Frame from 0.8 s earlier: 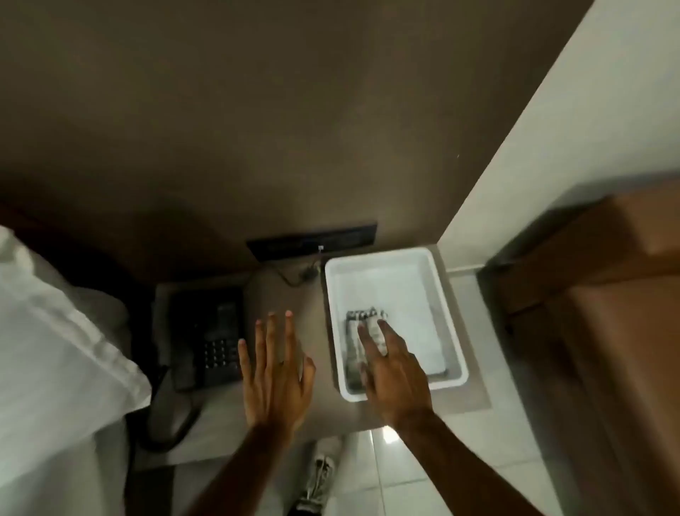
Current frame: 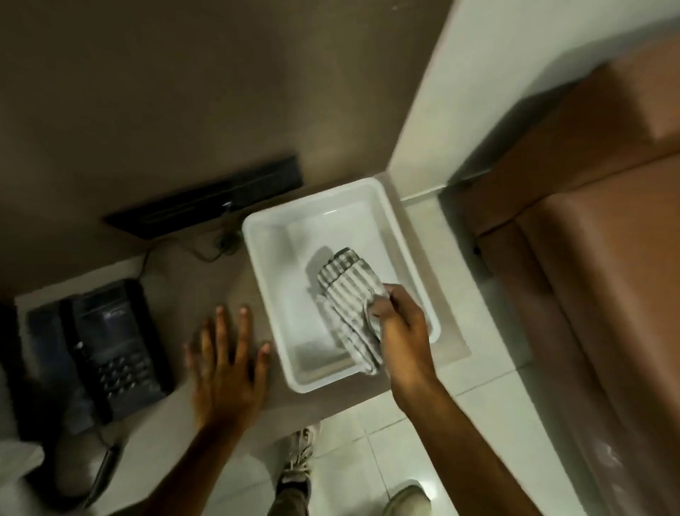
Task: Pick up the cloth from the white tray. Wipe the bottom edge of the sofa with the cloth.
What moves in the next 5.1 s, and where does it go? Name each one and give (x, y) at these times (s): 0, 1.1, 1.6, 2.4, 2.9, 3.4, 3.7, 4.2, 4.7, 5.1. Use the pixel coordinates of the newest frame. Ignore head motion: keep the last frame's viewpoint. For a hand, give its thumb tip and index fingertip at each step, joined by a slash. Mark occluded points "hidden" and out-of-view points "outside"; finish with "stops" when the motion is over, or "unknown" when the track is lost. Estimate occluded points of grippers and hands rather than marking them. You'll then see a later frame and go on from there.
grey and white striped cloth: (354, 306) outside (627, 497) outside outside outside outside outside (653, 514) (617, 449)
left hand: (264, 347)/(240, 308) outside outside outside outside outside outside outside outside outside
right hand: (378, 306)/(365, 299) outside (642, 515)/(613, 493) outside outside outside outside outside (663, 512)/outside (625, 460)/(610, 449)

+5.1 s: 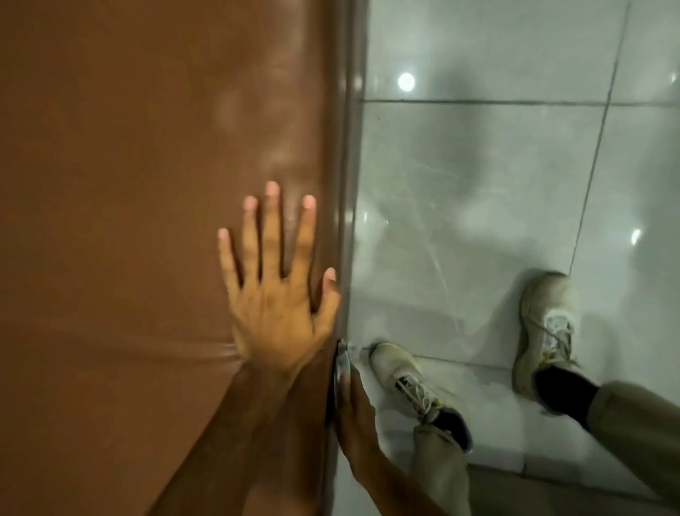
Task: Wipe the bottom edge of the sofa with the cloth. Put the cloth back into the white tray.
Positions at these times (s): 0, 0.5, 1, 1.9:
grey and white striped cloth: (342, 367) outside outside outside
left hand: (324, 263)/(297, 199) outside outside outside
right hand: (345, 367)/(342, 352) outside outside outside

